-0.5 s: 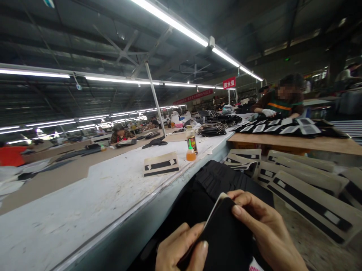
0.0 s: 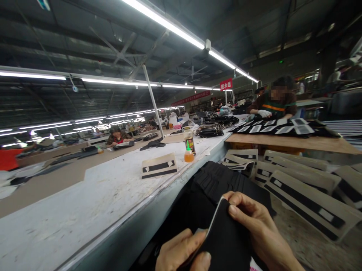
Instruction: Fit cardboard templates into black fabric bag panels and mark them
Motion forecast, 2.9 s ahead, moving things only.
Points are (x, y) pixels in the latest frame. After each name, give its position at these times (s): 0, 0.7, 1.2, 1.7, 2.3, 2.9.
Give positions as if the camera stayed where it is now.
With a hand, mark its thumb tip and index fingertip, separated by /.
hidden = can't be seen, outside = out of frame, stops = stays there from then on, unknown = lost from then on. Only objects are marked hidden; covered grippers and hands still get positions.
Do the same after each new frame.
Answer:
black fabric panel with cardboard backing: (222, 237) (229, 240) (229, 243) (230, 244) (231, 244) (232, 241)
right hand: (226, 205)/(231, 214) (234, 214)/(242, 226) (232, 217)/(238, 228) (232, 217)/(237, 232) (247, 202)/(239, 214) (238, 210)/(240, 222)

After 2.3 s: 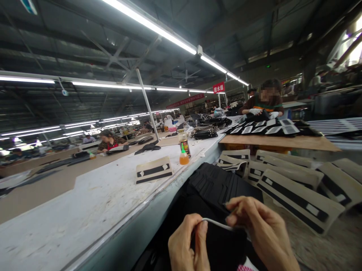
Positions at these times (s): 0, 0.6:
left hand: (200, 218)/(207, 229) (175, 215)/(185, 213)
right hand: (236, 203)/(230, 215) (229, 211)/(232, 222)

